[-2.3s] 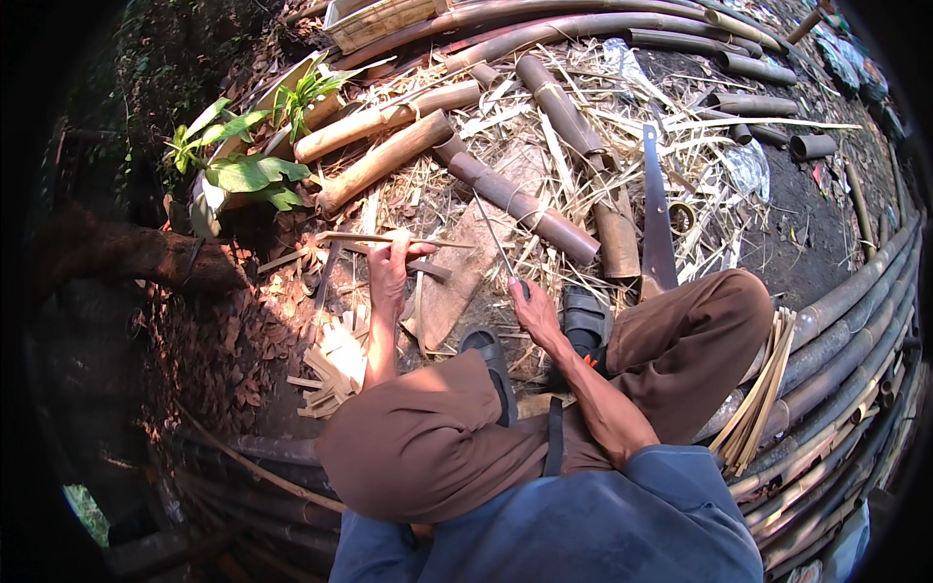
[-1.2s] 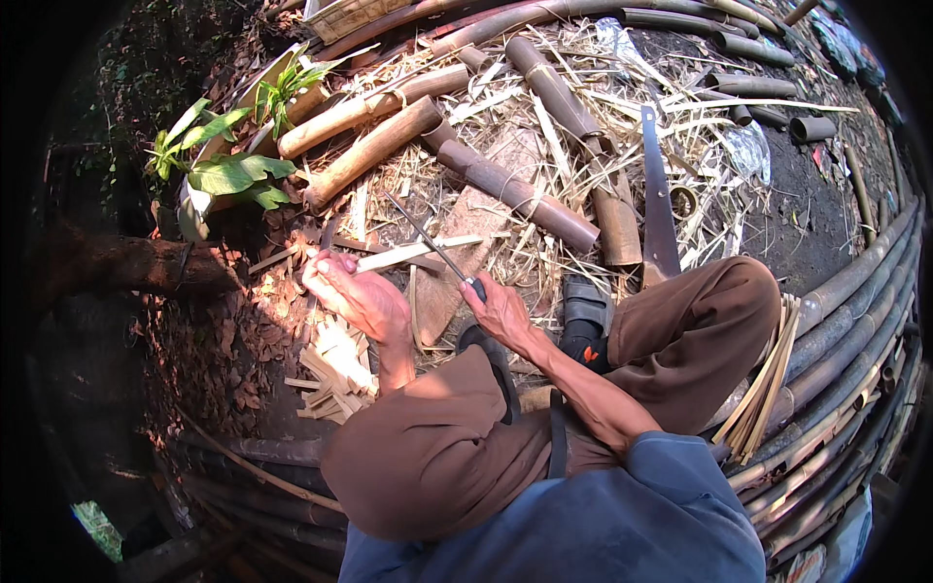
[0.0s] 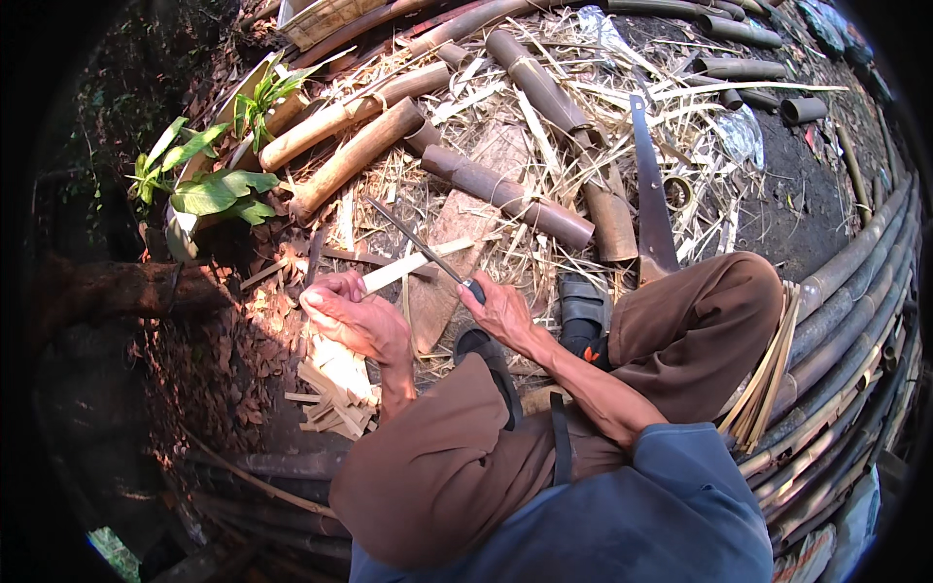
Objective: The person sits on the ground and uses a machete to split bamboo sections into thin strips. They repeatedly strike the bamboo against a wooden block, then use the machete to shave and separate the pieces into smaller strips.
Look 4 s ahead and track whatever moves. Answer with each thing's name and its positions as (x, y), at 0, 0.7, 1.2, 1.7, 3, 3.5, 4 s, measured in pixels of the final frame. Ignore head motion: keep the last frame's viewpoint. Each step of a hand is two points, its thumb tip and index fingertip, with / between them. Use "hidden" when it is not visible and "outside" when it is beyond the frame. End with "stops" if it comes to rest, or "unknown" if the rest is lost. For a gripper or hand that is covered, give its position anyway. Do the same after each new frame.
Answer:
machete with black handle: (430, 254) (460, 260) (392, 280) (490, 256) (450, 267) (415, 279) (469, 263)
flat pale bamboo strip: (394, 271) (392, 281) (383, 278) (383, 273) (381, 283) stops
left hand: (303, 297)/(336, 295) (307, 308)/(337, 306) (279, 303)/(318, 311) (284, 289)/(308, 294) (266, 322)/(318, 307) (279, 309)/(314, 305) (281, 308)/(315, 305)
right hand: (458, 291)/(470, 291) (479, 290)/(493, 293) (451, 311)/(464, 303) (503, 289)/(515, 289) (471, 303)/(486, 304) (458, 307)/(474, 307) (487, 290)/(498, 298)

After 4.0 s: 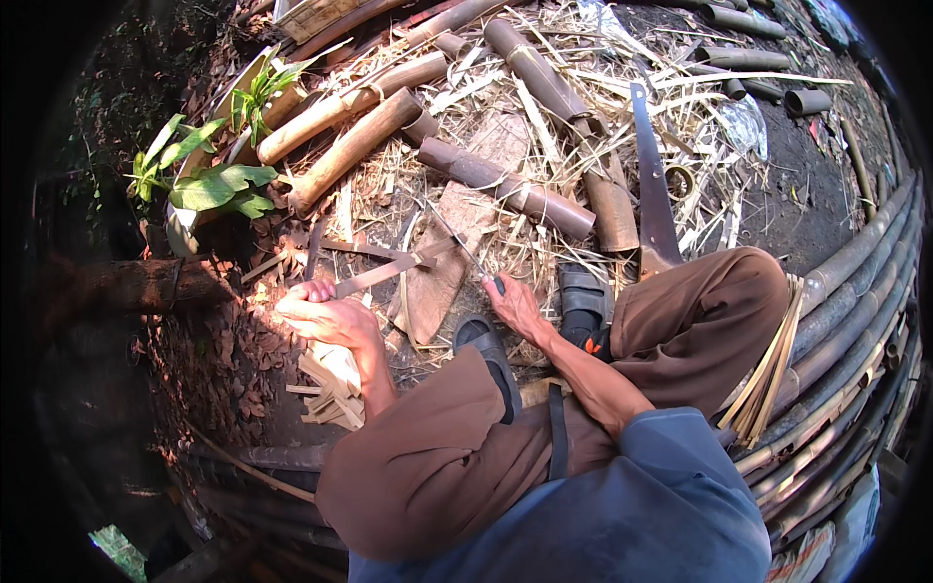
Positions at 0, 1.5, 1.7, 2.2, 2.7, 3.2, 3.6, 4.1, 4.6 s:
machete with black handle: (466, 251) (417, 271) (470, 253) (420, 271) (457, 261) (475, 249) (470, 189) (417, 207) (421, 208)
flat pale bamboo strip: (373, 277) (369, 291) (366, 279) (369, 267) (365, 272) (329, 256) (379, 233) (436, 237) (442, 231)
left hand: (276, 299)/(310, 295) (266, 341)/(296, 326) (267, 313)/(302, 315) (268, 293)/(303, 301) (272, 290)/(306, 293) (297, 245)/(299, 231) (334, 225)/(381, 193) (419, 229)/(447, 237) (425, 225)/(456, 234)
right hand: (485, 278)/(496, 286) (455, 300)/(471, 302) (482, 280)/(494, 288) (465, 290)/(482, 296) (482, 286)/(495, 292) (497, 276)/(506, 295) (497, 273)/(495, 209) (467, 249)/(460, 272) (470, 255)/(448, 261)

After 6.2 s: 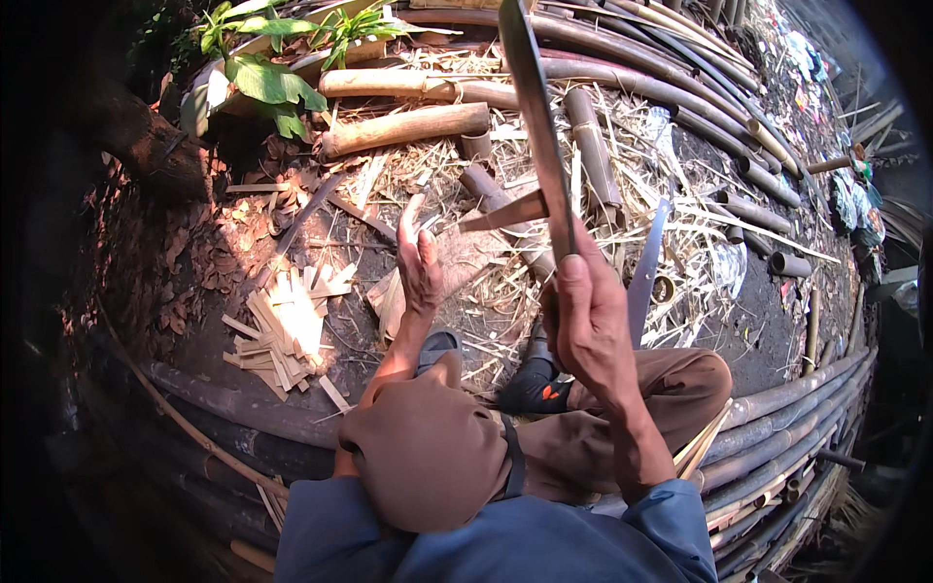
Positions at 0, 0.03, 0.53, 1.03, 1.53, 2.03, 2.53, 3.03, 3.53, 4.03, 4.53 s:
machete with black handle: (551, 168) (567, 159) (522, 176) (533, 153) (548, 164) (547, 147) (529, 192) (525, 196) (531, 196) (517, 191) (528, 167)
flat pale bamboo strip: (503, 216) (514, 206) (513, 219) (530, 197) (550, 190) (544, 183) (567, 182) (565, 183) (570, 179) (569, 171) (553, 177)
left hand: (435, 230)/(432, 199) (422, 235)/(421, 207) (423, 218)/(413, 201) (568, 166)/(565, 151) (590, 161)/(579, 153) (589, 152)/(573, 152) (593, 165)/(575, 158) (596, 162)/(571, 160) (604, 147)/(573, 150) (595, 144)/(558, 153) (583, 141)/(551, 152)
right hand: (566, 253)/(561, 207) (572, 253)/(568, 205) (539, 240)/(539, 216) (539, 223)/(539, 208) (554, 224)/(550, 219) (545, 214)/(535, 209) (537, 238)/(531, 224) (532, 240)/(529, 221) (533, 233)/(531, 232) (527, 241)/(524, 243) (529, 230)/(528, 234)

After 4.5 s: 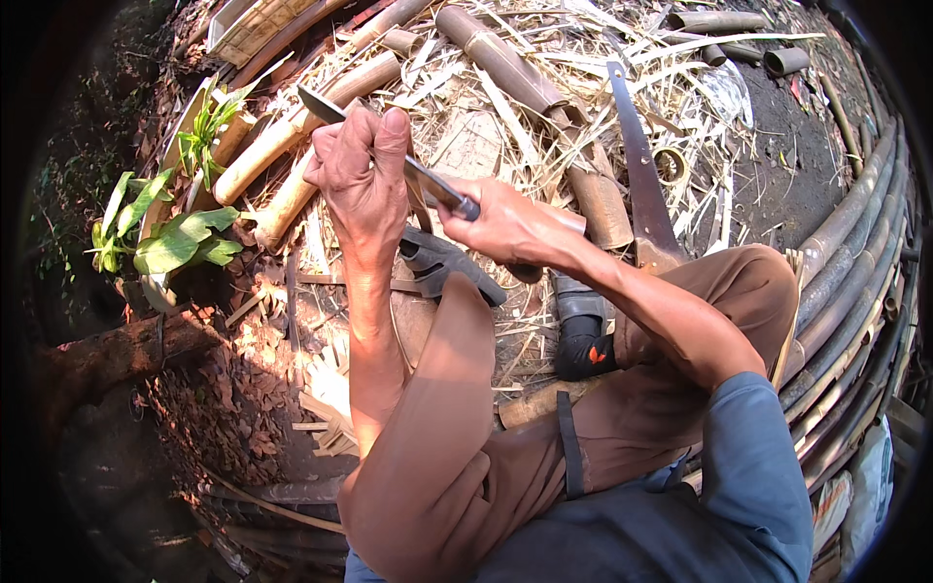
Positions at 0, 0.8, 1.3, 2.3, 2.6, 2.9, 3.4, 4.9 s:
machete with black handle: (407, 163) (408, 195) (411, 203) (421, 208) (433, 215) (419, 235) (433, 228) (465, 283)
flat pale bamboo strip: (413, 182) (400, 170) (397, 172) (402, 155) (409, 151) (378, 170) (384, 167) (325, 307)
left hand: (411, 112)/(392, 151) (393, 121)/(387, 158) (382, 134)/(379, 170) (357, 158)/(369, 189) (352, 197)/(361, 222) (326, 186)/(297, 195) (366, 73)/(377, 80) (200, 330)/(238, 329)
right hand: (455, 231)/(461, 230) (466, 242)/(471, 244) (460, 250)/(462, 249) (477, 238)/(473, 229) (490, 233)/(486, 222) (479, 262)/(467, 242) (487, 265)/(481, 243) (501, 320)/(502, 294)

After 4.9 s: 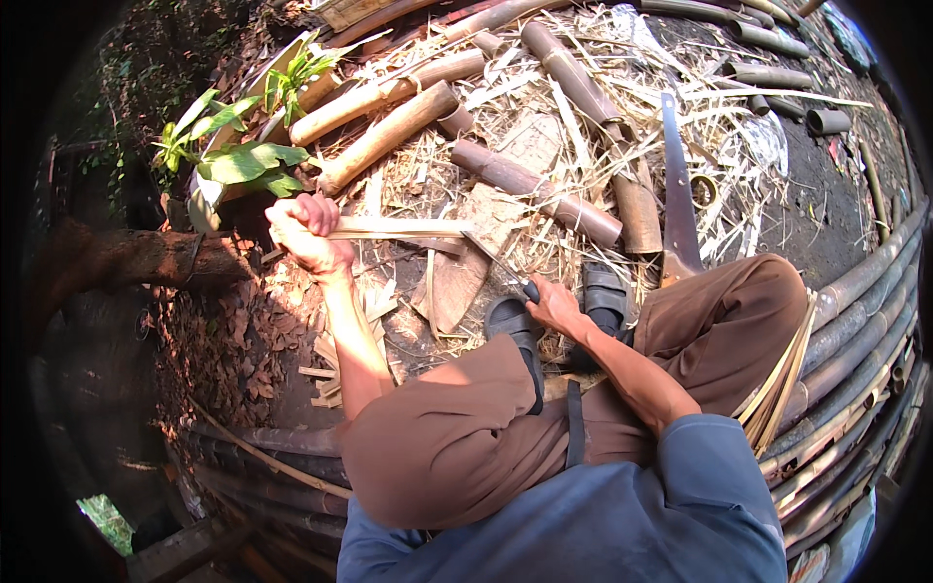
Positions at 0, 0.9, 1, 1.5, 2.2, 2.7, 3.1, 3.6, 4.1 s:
machete with black handle: (500, 264) (483, 253) (483, 253) (483, 253) (483, 253) (483, 253) (483, 253) (436, 266) (388, 280)
flat pale bamboo strip: (382, 227) (416, 252) (408, 257) (436, 231) (372, 314) (410, 549) (417, 541) (307, 421) (315, 399)
left hand: (262, 213)/(297, 225) (315, 195)/(337, 192) (312, 206)/(329, 202) (422, 233)/(431, 242) (380, 316)/(388, 306) (399, 551)/(409, 552) (411, 540)/(420, 546) (300, 449)/(299, 439) (305, 422)/(306, 412)
right hand: (526, 304)/(531, 282) (510, 296)/(523, 318) (505, 299)/(520, 320) (515, 286)/(531, 311) (501, 291)/(522, 306) (520, 264)/(534, 273) (529, 253)/(539, 256) (365, 334)/(365, 309) (415, 269)/(424, 276)

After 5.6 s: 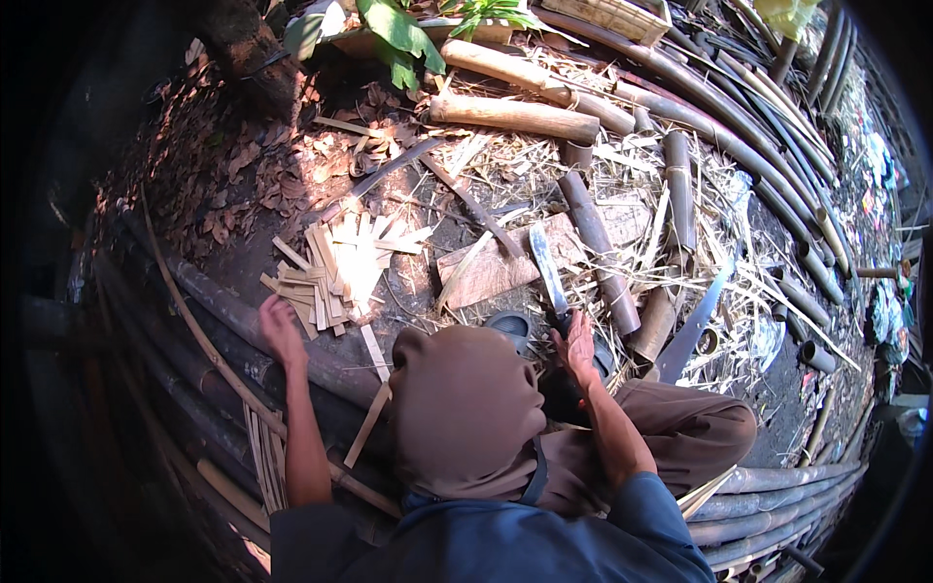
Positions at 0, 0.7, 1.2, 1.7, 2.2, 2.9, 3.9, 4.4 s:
machete with black handle: (553, 283) (574, 300) (561, 296) (566, 277) (539, 260) (539, 259) (558, 280) (548, 283)
flat brown bamboo strip: (471, 204) (487, 188) (490, 157) (527, 197) (532, 231) (540, 226) (534, 222) (523, 215)
left hand: (278, 311)/(275, 300) (483, 186)/(479, 181) (494, 142)/(492, 139) (460, 119)/(481, 140) (450, 172)/(481, 192) (474, 172)/(486, 193) (467, 157)/(477, 185) (482, 163)/(485, 171)
right hand: (553, 331)/(575, 308) (560, 349)/(575, 336) (547, 343)/(559, 341) (552, 318)/(554, 325) (531, 300)/(529, 311) (527, 304)/(525, 309) (542, 313)/(543, 320) (539, 318)/(542, 327)

